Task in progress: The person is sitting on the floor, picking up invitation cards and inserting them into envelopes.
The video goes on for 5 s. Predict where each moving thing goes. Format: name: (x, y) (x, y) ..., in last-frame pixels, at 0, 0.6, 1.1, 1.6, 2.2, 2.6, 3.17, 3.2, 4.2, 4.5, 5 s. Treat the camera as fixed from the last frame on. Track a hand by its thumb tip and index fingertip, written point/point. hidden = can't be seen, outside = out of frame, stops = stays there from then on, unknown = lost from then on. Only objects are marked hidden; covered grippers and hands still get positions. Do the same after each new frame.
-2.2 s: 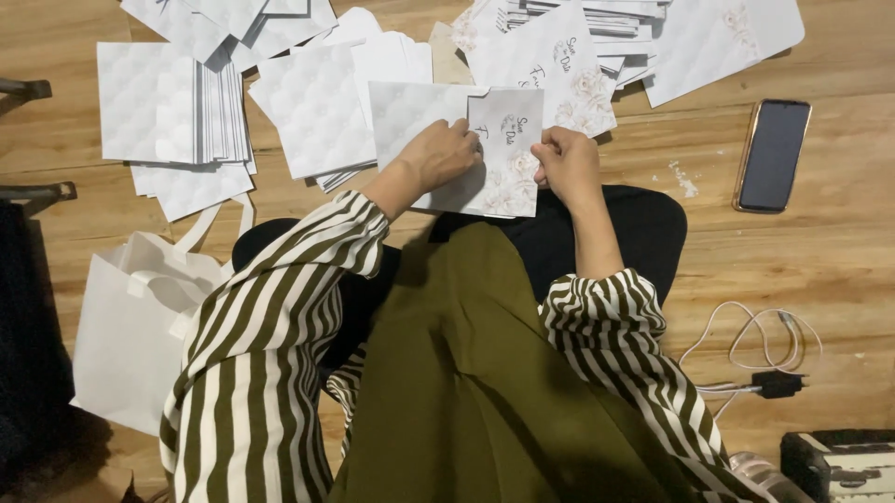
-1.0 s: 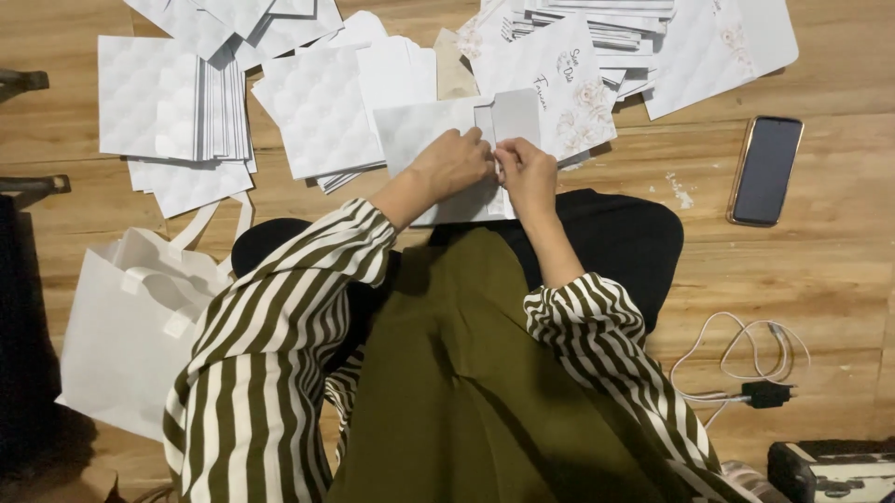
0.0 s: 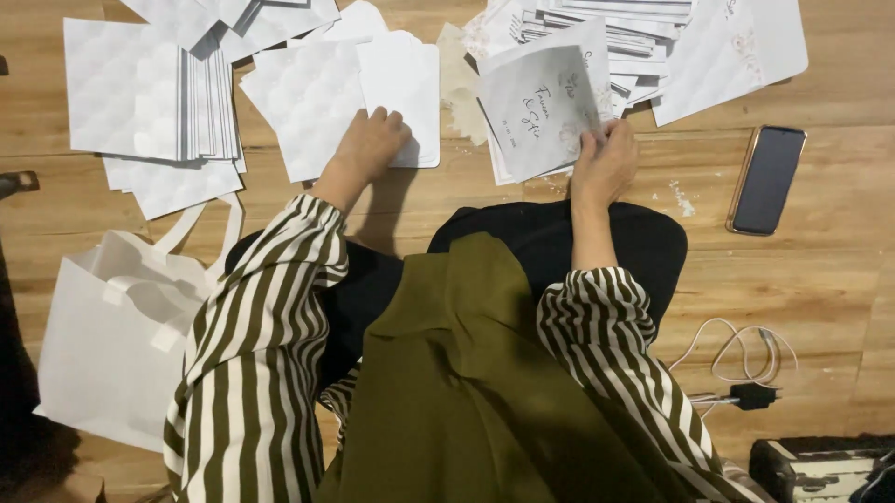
floral invitation card: (540, 112) (556, 99) (475, 117) (476, 119) (483, 130) (488, 127) (502, 112) (505, 110) hidden hidden hidden
white embossed envelope: (340, 106) (337, 115) (379, 132) (386, 132) (431, 140) (465, 147) (500, 147) (504, 147) (470, 99) hidden hidden
floral invitation card: hidden hidden (571, 92) (571, 92) (571, 92) (571, 92) (571, 92) (571, 92) (571, 92) (571, 92) (541, 95)
left hand: (382, 146)/(394, 135) (340, 126)/(359, 112) (399, 137)/(397, 145) (405, 138)/(402, 146) (443, 142)/(447, 143) (466, 154)/(473, 154) (476, 147)/(482, 146) (477, 149)/(483, 147) (406, 128)/(394, 111) (170, 3)/(126, 12) (331, 128)/(355, 98)
right hand: (587, 141)/(608, 128) (585, 142)/(596, 132) (527, 151)/(533, 138) (533, 154)/(532, 141) (525, 148)/(535, 136) (513, 150)/(518, 142) (513, 151)/(517, 148) (513, 152)/(515, 148) (541, 139)/(547, 126) (556, 151)/(559, 137) (555, 141)/(596, 120)

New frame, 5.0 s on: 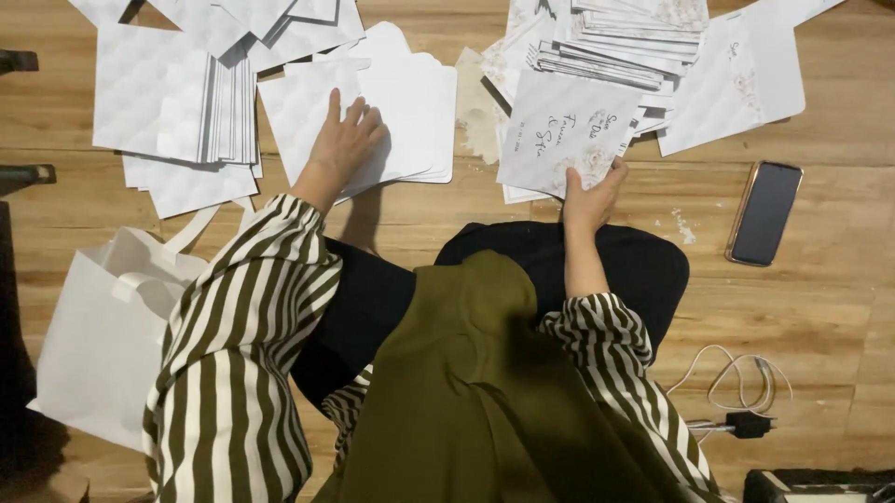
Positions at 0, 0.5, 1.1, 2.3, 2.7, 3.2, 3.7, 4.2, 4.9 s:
floral invitation card: (566, 136) (566, 125) (548, 134) (509, 152) (507, 153) (511, 160) (513, 167) (517, 173) (520, 179)
white embossed envelope: (347, 122) (346, 129) (327, 138) (426, 151) (436, 155) (453, 164) (455, 166) (458, 172) (474, 177)
white embossed envelope: hidden hidden (265, 156) (302, 151) stops
left hand: (350, 149)/(376, 121) (318, 179)/(360, 129) (316, 192)/(343, 141) (420, 157)/(421, 157) (444, 154)/(442, 155) (456, 165)/(452, 165) (454, 165)/(452, 166) (455, 172)/(450, 173) (468, 175)/(462, 175)
right hand: (571, 174)/(611, 157) (586, 159)/(590, 151) (579, 160)/(582, 154) (547, 169)/(550, 150) (543, 164)/(544, 166) (546, 168)/(550, 169) (550, 175)/(553, 166) (554, 182)/(558, 176) (545, 185)/(549, 192)

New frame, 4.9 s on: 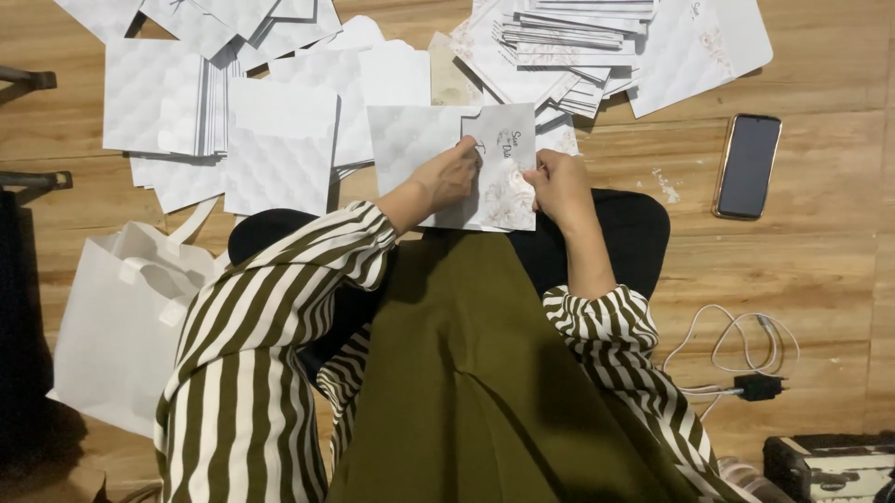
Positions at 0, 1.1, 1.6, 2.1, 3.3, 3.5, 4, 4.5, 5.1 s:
white embossed envelope: (442, 166) (470, 164) (432, 154) hidden hidden hidden hidden hidden hidden
white embossed envelope: (281, 148) (281, 148) (281, 148) (281, 148) (281, 148) (258, 148) (297, 10) (336, 74) (366, 120)
floral invitation card: hidden hidden hidden hidden outside outside outside outside (554, 36)
left hand: (453, 173)/(448, 175) (486, 176)/(485, 171) (434, 164)/(437, 163) (262, 108)/(273, 68) (304, 221)/(290, 170) (299, 194)/(289, 163) (374, 101)/(371, 94) (407, 136)/(405, 125) (398, 139)/(404, 126)
right hand: (526, 177)/(531, 183) (520, 172)/(521, 177) (539, 168)/(534, 160) (544, 193)/(537, 183) (523, 67)/outside (523, 88)/(566, 20) outside outside (565, 108)/(564, 89)

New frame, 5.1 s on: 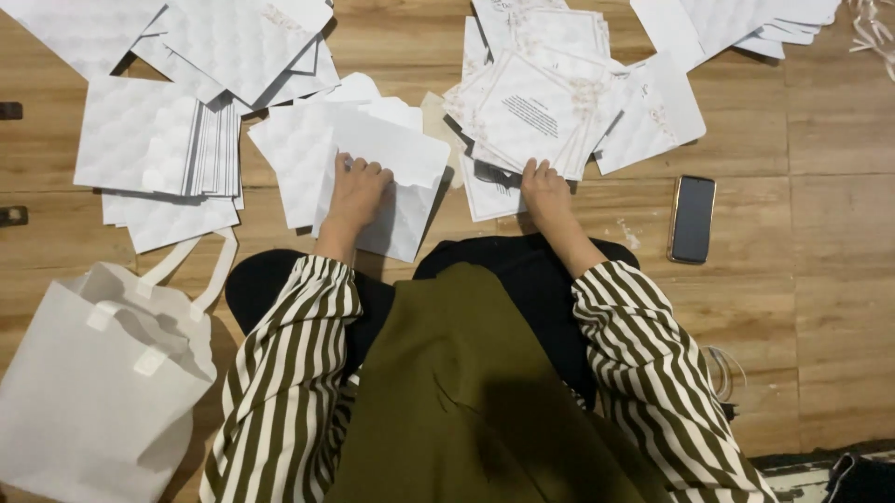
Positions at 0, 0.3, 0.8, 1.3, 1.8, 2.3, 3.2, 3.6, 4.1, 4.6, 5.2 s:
white embossed envelope: (382, 184) (392, 205) (396, 201) (387, 195) (400, 191) (405, 195) (457, 203) (463, 213) (463, 219) (483, 225) (544, 184)
floral invitation card: (529, 115) (531, 95) (573, 81) (496, 154) (481, 174) (488, 160) (474, 186) (497, 196) (486, 199) (486, 197) hidden
left hand: (381, 196)/(387, 184) (377, 205)/(387, 194) (375, 197)/(391, 188) (390, 186)/(403, 183) (388, 186)/(403, 183) (396, 184)/(408, 184) (436, 191)/(442, 195) (453, 202)/(463, 204) (449, 200)/(460, 204) (463, 207)/(469, 209) (448, 164)/(414, 104)
right hand: (536, 175)/(535, 159) (536, 168)/(540, 124) (598, 135)/(602, 122) (529, 199)/(528, 185) (530, 204)/(529, 190) (539, 198)/(539, 179) (511, 211)/(503, 209) (525, 200)/(535, 173) (517, 201)/(520, 195) (500, 216)/(504, 209) (526, 195)/(523, 197)

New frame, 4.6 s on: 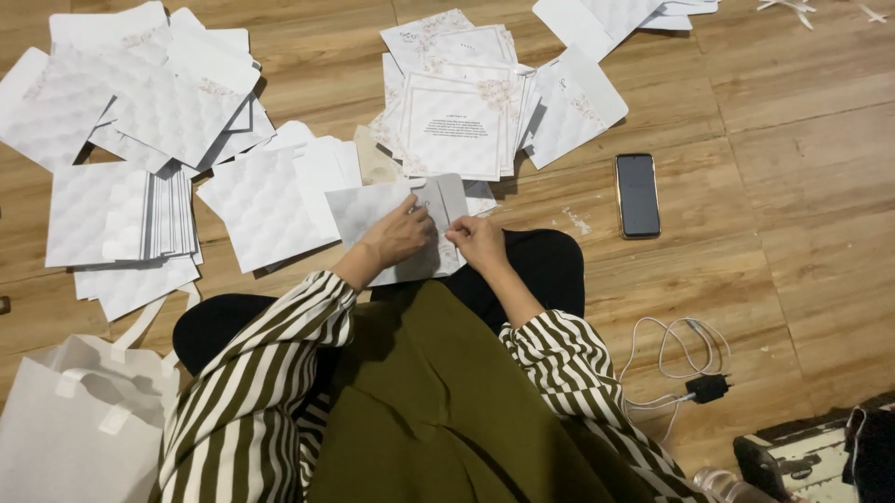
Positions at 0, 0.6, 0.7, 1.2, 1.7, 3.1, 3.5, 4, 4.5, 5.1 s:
white embossed envelope: (399, 231) (440, 182) (429, 192) (407, 231) (392, 229) (72, 147) stops
floral invitation card: (456, 126) (456, 126) (456, 126) (456, 126) (456, 126) (456, 126) (424, 129) (389, 220) (397, 226) (421, 184)
white embossed envelope: (278, 200) (278, 200) (278, 200) (278, 200) (278, 200) (278, 200) (278, 200) (278, 200) (268, 209) (272, 217)
left hand: (411, 233)/(419, 235) (385, 194)/(336, 145) (364, 213)/(283, 166) (386, 248)/(375, 235) (365, 237)/(350, 220) (331, 257)/(324, 226) (348, 234)/(331, 206) (355, 248)/(352, 242) (259, 235)/(308, 215) (292, 236)/(290, 242)
right hand: (450, 237)/(453, 230) (467, 213)/(466, 216) (460, 218)/(457, 220) (455, 224)/(454, 214) (463, 217)/(460, 205) (464, 173)/(455, 161) (470, 173)/(463, 164) (435, 235)/(436, 227) (440, 240)/(438, 235) (454, 221)/(460, 210)

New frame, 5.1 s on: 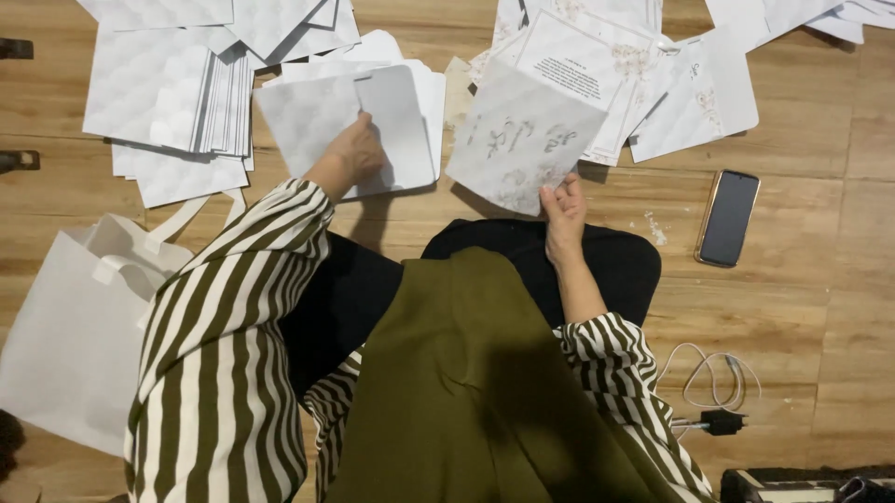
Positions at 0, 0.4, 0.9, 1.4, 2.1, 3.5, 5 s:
floral invitation card: (524, 137) (509, 149) (490, 162) (499, 157) (512, 155) (512, 153) (501, 172)
white embossed envelope: (350, 133) (409, 151) (399, 142) (428, 133) (417, 141) (423, 136) (450, 164)
left hand: (360, 154)/(356, 160) (420, 172)/(420, 175) (413, 172)/(416, 168) (435, 164)/(432, 163) (438, 166)/(435, 170) (441, 160)/(436, 166) (467, 184)/(465, 186)
right hand: (547, 187)/(557, 177) (546, 190)/(556, 177) (539, 193)/(538, 182) (538, 189)/(538, 194) (559, 183)/(555, 197) (555, 180)/(555, 201) (548, 188)/(548, 188)

